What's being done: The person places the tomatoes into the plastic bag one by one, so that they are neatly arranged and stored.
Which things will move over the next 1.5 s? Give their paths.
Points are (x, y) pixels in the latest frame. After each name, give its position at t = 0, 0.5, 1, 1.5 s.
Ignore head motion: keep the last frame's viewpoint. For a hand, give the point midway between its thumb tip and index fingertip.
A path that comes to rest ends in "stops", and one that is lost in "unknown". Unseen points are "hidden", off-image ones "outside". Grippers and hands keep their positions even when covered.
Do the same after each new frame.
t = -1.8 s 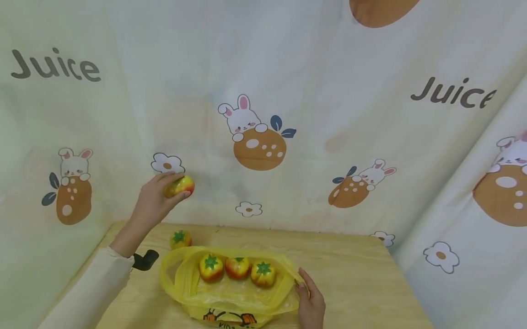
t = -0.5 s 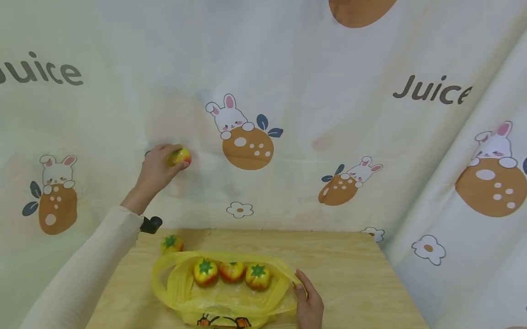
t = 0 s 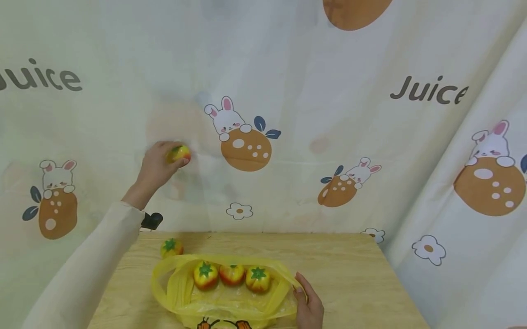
yellow-red tomato: (179, 155) (183, 144) (189, 130) (208, 118)
left hand: (196, 154) (200, 143) (206, 130) (224, 118)

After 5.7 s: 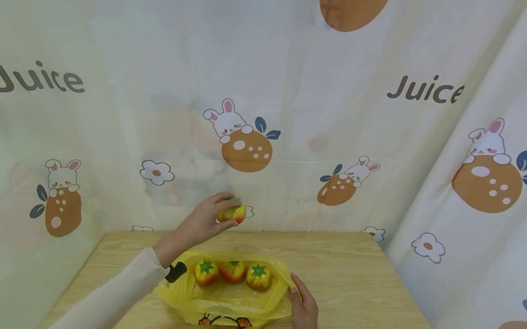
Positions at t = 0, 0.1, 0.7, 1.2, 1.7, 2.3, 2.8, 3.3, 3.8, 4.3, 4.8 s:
yellow-red tomato: (232, 213) (232, 216) (228, 235) (227, 252) (214, 274) (206, 289) (207, 293) (207, 295) (201, 295) stops
left hand: (249, 213) (249, 217) (245, 237) (245, 247) (231, 271) (224, 287) (225, 291) (227, 289) (179, 232) (191, 243) (191, 239)

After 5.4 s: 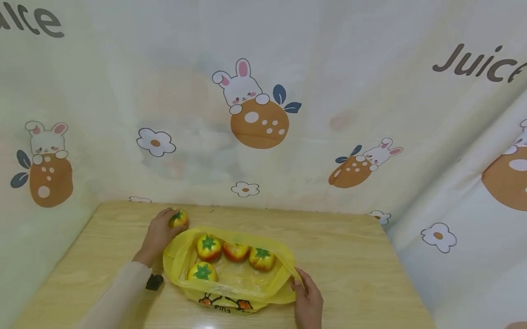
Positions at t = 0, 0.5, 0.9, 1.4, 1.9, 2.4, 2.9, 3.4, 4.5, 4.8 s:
yellow-red tomato: (179, 219) (180, 215) (180, 213) (182, 210) (182, 209) (182, 207) (179, 197) (176, 189) (169, 179) (170, 175)
left hand: (192, 217) (194, 211) (194, 210) (196, 206) (196, 205) (196, 204) (193, 196) (190, 187) (186, 177) (187, 173)

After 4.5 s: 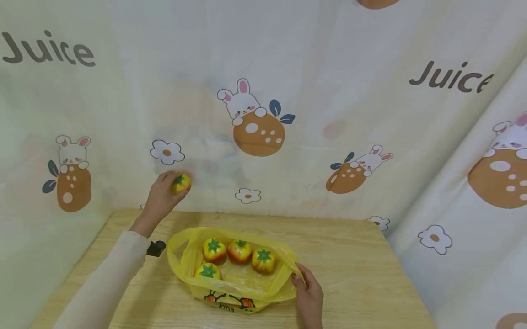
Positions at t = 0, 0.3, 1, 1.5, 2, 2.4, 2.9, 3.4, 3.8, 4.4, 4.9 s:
yellow-red tomato: (180, 184) (182, 180) (182, 174) (181, 170) (180, 169) (178, 166) (177, 162) (177, 159) (175, 156) (171, 151) (168, 144)
left hand: (195, 182) (197, 178) (197, 174) (196, 170) (196, 169) (194, 166) (194, 162) (193, 158) (194, 156) (188, 151) (186, 146)

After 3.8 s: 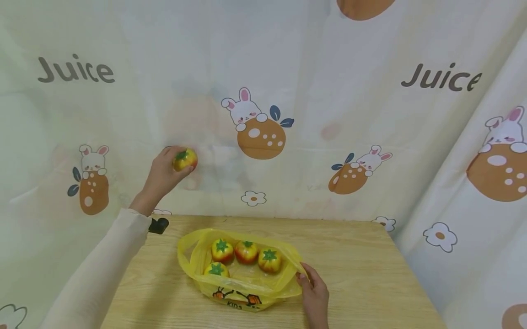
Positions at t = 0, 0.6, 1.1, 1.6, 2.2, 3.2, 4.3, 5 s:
yellow-red tomato: (184, 160) (181, 155) (178, 149) (177, 145) (184, 147) (198, 151) (220, 170) (230, 179)
left hand: (201, 160) (196, 155) (194, 150) (193, 147) (199, 147) (213, 152) (236, 172) (244, 179)

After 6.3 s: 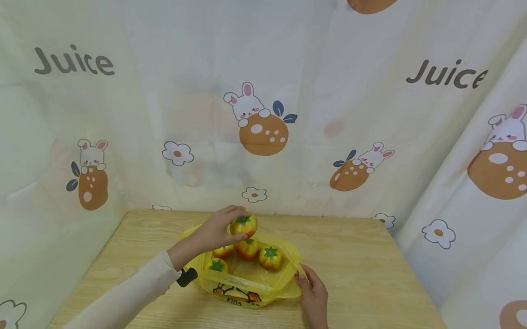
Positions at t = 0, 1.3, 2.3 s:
yellow-red tomato: (243, 225) (243, 248) (244, 263)
left hand: (258, 224) (258, 245) (260, 260)

